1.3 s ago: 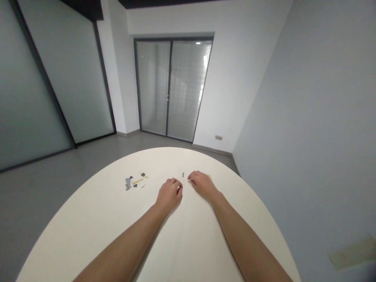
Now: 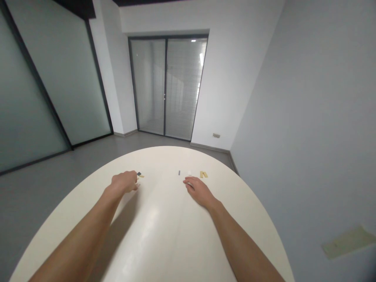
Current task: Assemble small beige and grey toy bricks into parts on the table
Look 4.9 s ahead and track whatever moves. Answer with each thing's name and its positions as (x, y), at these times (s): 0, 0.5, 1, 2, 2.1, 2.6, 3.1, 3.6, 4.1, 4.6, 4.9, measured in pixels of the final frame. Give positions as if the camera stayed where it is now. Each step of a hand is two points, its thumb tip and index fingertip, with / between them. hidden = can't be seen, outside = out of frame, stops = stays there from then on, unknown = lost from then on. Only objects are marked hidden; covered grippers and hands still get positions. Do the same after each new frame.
left hand: (134, 188)/(135, 185) (137, 186)/(138, 186) (138, 188)/(139, 185) (143, 180)/(141, 182) (143, 182)/(142, 183) (169, 187)/(170, 188) (175, 189)/(177, 189) (175, 186)/(175, 187) (179, 184)/(178, 185) stops
right hand: (187, 185)/(183, 183) (187, 185)/(183, 183) (187, 185)/(183, 183) (187, 185)/(183, 183) (187, 185)/(183, 183) (187, 185)/(182, 183) (178, 190)/(177, 188) (181, 187)/(179, 186) (183, 183)/(181, 183) (183, 186)/(180, 184) (183, 187)/(180, 183)

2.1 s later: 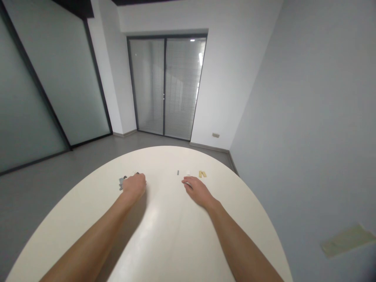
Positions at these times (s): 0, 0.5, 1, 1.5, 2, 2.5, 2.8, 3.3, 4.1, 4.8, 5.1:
left hand: (141, 182)/(141, 183) (167, 187)/(168, 189) (173, 189)/(175, 189) (174, 186)/(173, 188) (177, 184)/(177, 186) stops
right hand: (186, 185)/(182, 183) (185, 185)/(181, 183) (177, 190)/(175, 188) (179, 187)/(177, 186) (181, 183)/(179, 183) (181, 186)/(179, 184) (182, 187)/(179, 183) (180, 187)/(178, 183) (179, 187)/(179, 184) (181, 184)/(179, 181) (181, 184)/(179, 181)

